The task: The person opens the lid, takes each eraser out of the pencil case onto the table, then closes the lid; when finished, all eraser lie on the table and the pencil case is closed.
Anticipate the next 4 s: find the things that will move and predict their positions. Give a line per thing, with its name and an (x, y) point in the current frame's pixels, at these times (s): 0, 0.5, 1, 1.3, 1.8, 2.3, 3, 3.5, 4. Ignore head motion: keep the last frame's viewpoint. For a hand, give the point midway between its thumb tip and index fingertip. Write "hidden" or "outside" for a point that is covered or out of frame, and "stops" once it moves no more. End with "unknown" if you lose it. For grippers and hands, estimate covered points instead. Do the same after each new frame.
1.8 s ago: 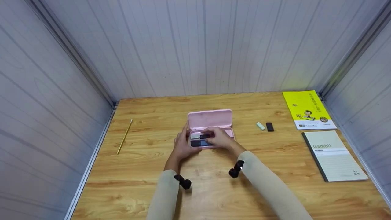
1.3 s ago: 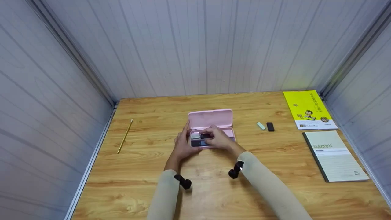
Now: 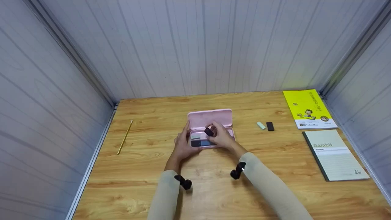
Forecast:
black eraser: (209, 132) (209, 131) (209, 125) (214, 126) (227, 124) (242, 123) (264, 126) (277, 126) (280, 126)
right hand: (205, 132) (206, 131) (206, 125) (211, 126) (224, 124) (240, 122) (261, 124) (275, 125) (277, 125)

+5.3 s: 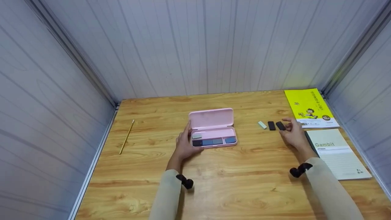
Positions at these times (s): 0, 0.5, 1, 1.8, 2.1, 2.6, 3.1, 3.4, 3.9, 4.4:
right hand: (279, 124) (279, 121) (269, 122) (246, 126) (239, 127) (229, 130) (219, 128) (212, 127) (200, 129) (196, 133)

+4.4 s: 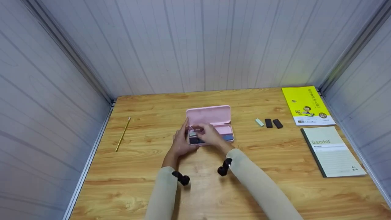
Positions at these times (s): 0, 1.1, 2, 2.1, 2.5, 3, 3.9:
pale gray-green eraser: (192, 134) (193, 135) (194, 135) (194, 135) (196, 135) (199, 131) (203, 126)
right hand: (193, 130) (191, 135) (192, 136) (192, 137) (193, 135) (197, 129) (202, 126)

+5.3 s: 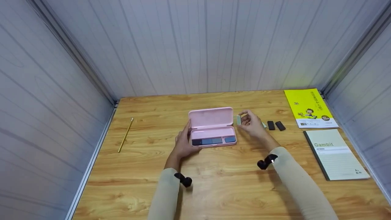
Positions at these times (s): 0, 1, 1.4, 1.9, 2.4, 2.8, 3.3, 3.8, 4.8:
right hand: (237, 119) (238, 124) (238, 123) (239, 123) (239, 123) (236, 127) (231, 132) (228, 135) (227, 138)

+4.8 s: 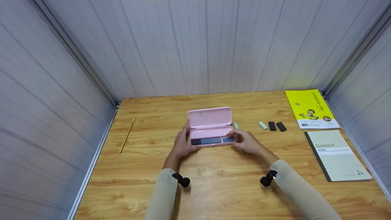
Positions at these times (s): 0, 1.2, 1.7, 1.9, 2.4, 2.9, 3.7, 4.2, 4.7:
blue eraser: (229, 140) (228, 140) (229, 139) (230, 136) (229, 137) (230, 136) (236, 129) (246, 127) (252, 128)
right hand: (227, 138) (223, 141) (224, 139) (225, 136) (224, 135) (226, 136) (232, 129) (242, 125) (249, 127)

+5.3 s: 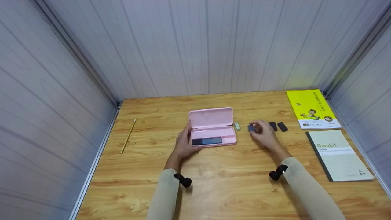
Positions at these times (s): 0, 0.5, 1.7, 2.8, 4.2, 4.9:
dark gray eraser: (217, 141) (217, 141) (217, 141) (216, 141) (220, 137) (233, 133)
right hand: (249, 127) (248, 127) (219, 135) (214, 140) (216, 136) (228, 131)

